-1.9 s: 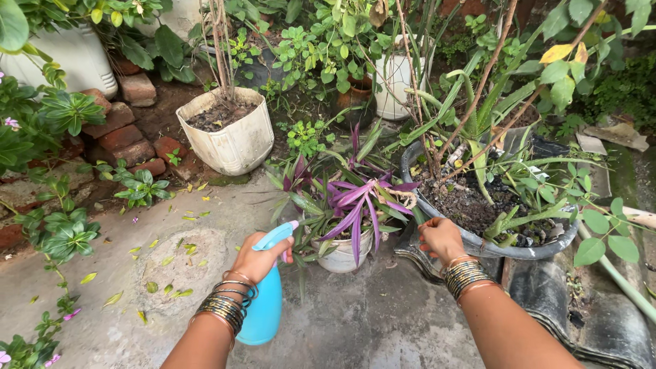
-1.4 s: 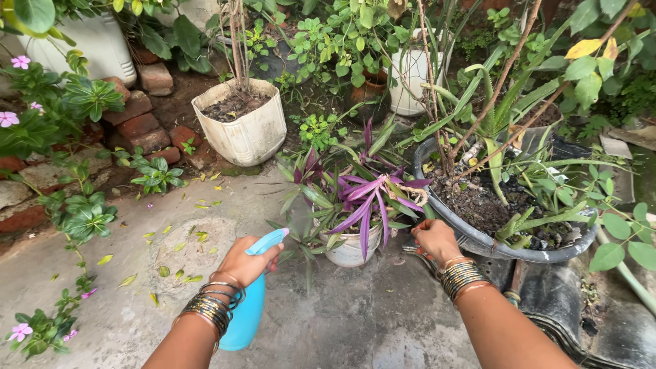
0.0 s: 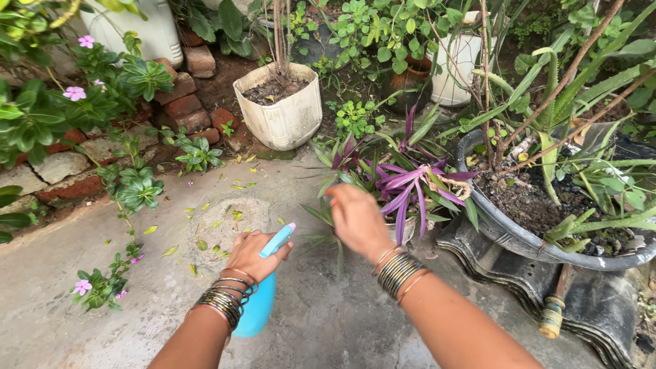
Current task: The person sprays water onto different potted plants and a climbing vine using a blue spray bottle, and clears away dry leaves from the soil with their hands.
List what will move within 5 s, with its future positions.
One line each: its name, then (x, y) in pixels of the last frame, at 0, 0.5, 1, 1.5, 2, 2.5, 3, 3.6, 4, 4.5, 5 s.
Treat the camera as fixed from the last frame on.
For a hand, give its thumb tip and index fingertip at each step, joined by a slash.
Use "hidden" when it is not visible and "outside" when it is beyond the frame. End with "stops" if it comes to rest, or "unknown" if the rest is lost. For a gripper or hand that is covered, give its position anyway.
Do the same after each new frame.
blue spray bottle: (259, 293) (278, 268) (322, 255) (363, 251) (354, 267) (344, 279) (348, 282) (348, 281) (348, 281) (340, 275) (337, 270)
left hand: (291, 246)/(282, 259) (299, 210)/(292, 227) (345, 198)/(338, 207) (391, 193)/(384, 208) (391, 223)/(381, 232) (384, 234)/(374, 242) (390, 240)/(378, 248) (387, 237)/(376, 246) (383, 234)/(372, 246) (368, 223)/(361, 232) (363, 215)/(355, 221)
right hand: (334, 204)/(330, 196) (402, 166)/(401, 162) (471, 165)/(470, 168) (505, 171)/(503, 176) (499, 177)/(499, 186) (497, 180)/(499, 192) (493, 180)/(493, 190) (491, 181)/(491, 190) (489, 182)/(489, 191) stops

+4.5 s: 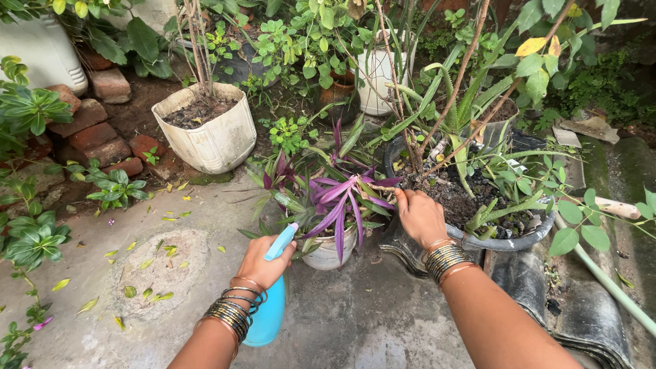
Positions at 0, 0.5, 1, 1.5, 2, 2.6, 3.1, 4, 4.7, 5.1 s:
blue spray bottle: (270, 301) (266, 297) (286, 292) (299, 288) (300, 279) (384, 252) (417, 266) (403, 303) (389, 284) (387, 270)
left hand: (294, 244)/(289, 254) (287, 237)/(281, 243) (309, 234)/(301, 248) (323, 232)/(315, 240) (314, 213)/(307, 225) (423, 183)/(400, 183) (471, 196)/(454, 198) (458, 243)/(440, 249) (419, 212)/(405, 221) (411, 195)/(400, 205)
right hand: (398, 191)/(402, 200) (396, 191)/(401, 199) (397, 191)/(401, 197) (397, 191)/(401, 199) (385, 196)/(388, 198) (375, 197)/(392, 176) (427, 201)/(433, 196) (413, 240)/(427, 239) (393, 222)/(402, 217) (399, 200)/(402, 203)

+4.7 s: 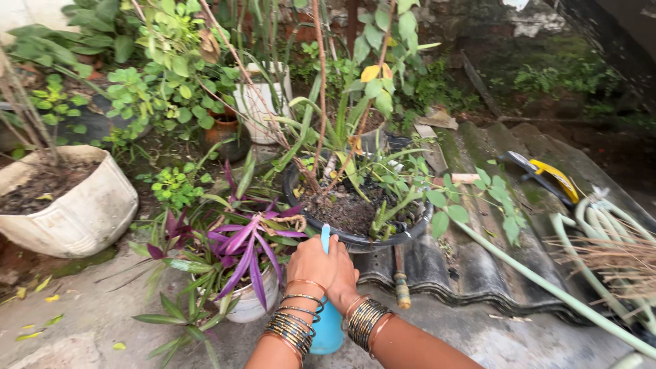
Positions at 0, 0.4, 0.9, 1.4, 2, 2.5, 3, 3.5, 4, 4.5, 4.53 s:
blue spray bottle: (327, 317) (322, 302) (323, 302) (326, 301) (344, 277) (346, 285) (347, 290) (354, 290) (335, 294) stops
left hand: (334, 237)/(325, 248) (323, 223)/(316, 234) (323, 225)/(313, 234) (326, 225)/(317, 235) (309, 211)/(309, 222) (286, 228)/(283, 239) (298, 226)/(297, 228) (282, 232)/(280, 232) (311, 216)/(323, 219) (312, 221)/(311, 233) (313, 220)/(311, 232)
right hand: (314, 252)/(322, 243) (314, 228)/(318, 228) (313, 232)/(319, 237) (313, 234)/(321, 240) (330, 221)/(334, 221) (334, 221)/(336, 229) (334, 223)/(339, 228) (340, 225)/(344, 231) (316, 238)/(314, 237) (313, 241)/(312, 242) (313, 242)/(312, 243)

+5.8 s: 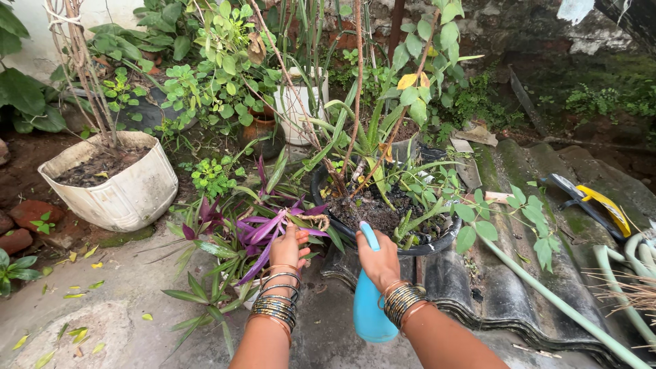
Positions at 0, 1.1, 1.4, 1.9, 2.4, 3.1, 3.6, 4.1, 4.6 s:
blue spray bottle: (369, 300) (348, 300) (347, 299) (352, 301) (365, 297) (369, 303) (369, 302) (373, 299) (370, 304)
left hand: (290, 223)/(307, 234) (329, 223)/(326, 238) (330, 222)/(334, 232) (326, 224)/(336, 229) (305, 225)/(311, 224) stops
right hand: (360, 232)/(364, 236) (328, 243)/(329, 244) (330, 242)/(331, 246) (342, 236)/(342, 244) (356, 231)/(362, 238) (359, 234)/(363, 242) (361, 233)/(364, 242) (363, 233)/(367, 239) (356, 235)/(360, 244)

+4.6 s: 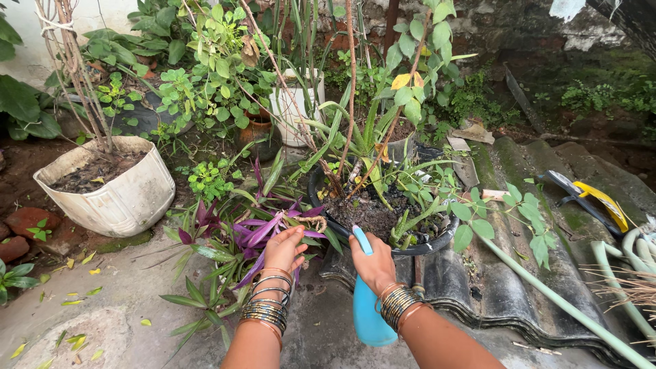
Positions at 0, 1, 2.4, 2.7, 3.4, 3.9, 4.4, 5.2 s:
blue spray bottle: (368, 304) (421, 314) (452, 325) (450, 325) (443, 306) (445, 302) (441, 308) (547, 355)
left hand: (300, 229)/(303, 228) (329, 227)/(331, 226) (321, 227)/(324, 226) (323, 228)/(326, 227) (323, 227)/(326, 226) (321, 226)/(323, 224) (323, 228)/(325, 225) (420, 197)/(428, 190)
right hand: (353, 235)/(357, 244) (397, 249)/(394, 261) (422, 256)/(426, 274) (421, 256)/(425, 272) (445, 238)/(442, 255) (451, 239)/(447, 255) (441, 243)/(441, 254) (553, 269)/(541, 286)

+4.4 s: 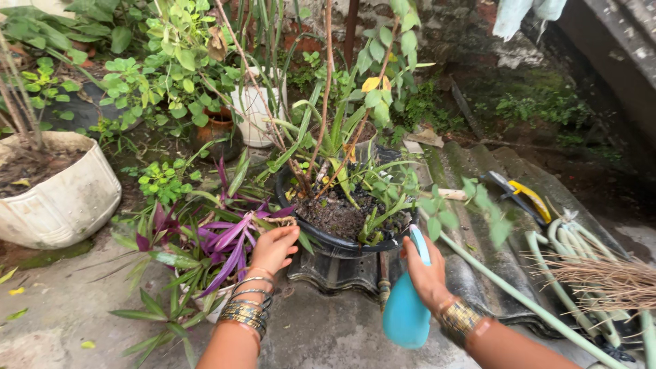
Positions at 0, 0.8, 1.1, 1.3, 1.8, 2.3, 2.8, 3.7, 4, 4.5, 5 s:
blue spray bottle: (409, 300) (501, 330) (547, 350) (553, 356) (478, 341) (418, 266) (423, 175) (401, 203) (392, 216) (367, 242) (351, 248)
left hand: (297, 232)/(298, 229) (391, 198)/(398, 192) (413, 204)/(418, 199) (405, 206)/(410, 200) (358, 195)/(362, 191) (307, 170)/(310, 159) (317, 123)/(312, 102) (318, 115)/(317, 100) (318, 123)/(317, 107) (271, 150)/(271, 134) (256, 164)/(253, 149)
right hand: (408, 241)/(408, 251) (502, 257)/(493, 272) (540, 270)/(533, 289) (542, 276)/(535, 294) (464, 271)/(460, 290) (424, 198)/(414, 210) (463, 91)/(445, 109) (414, 130)/(402, 148) (396, 144)/(388, 160) (353, 168)/(351, 188) (341, 179)/(340, 197)

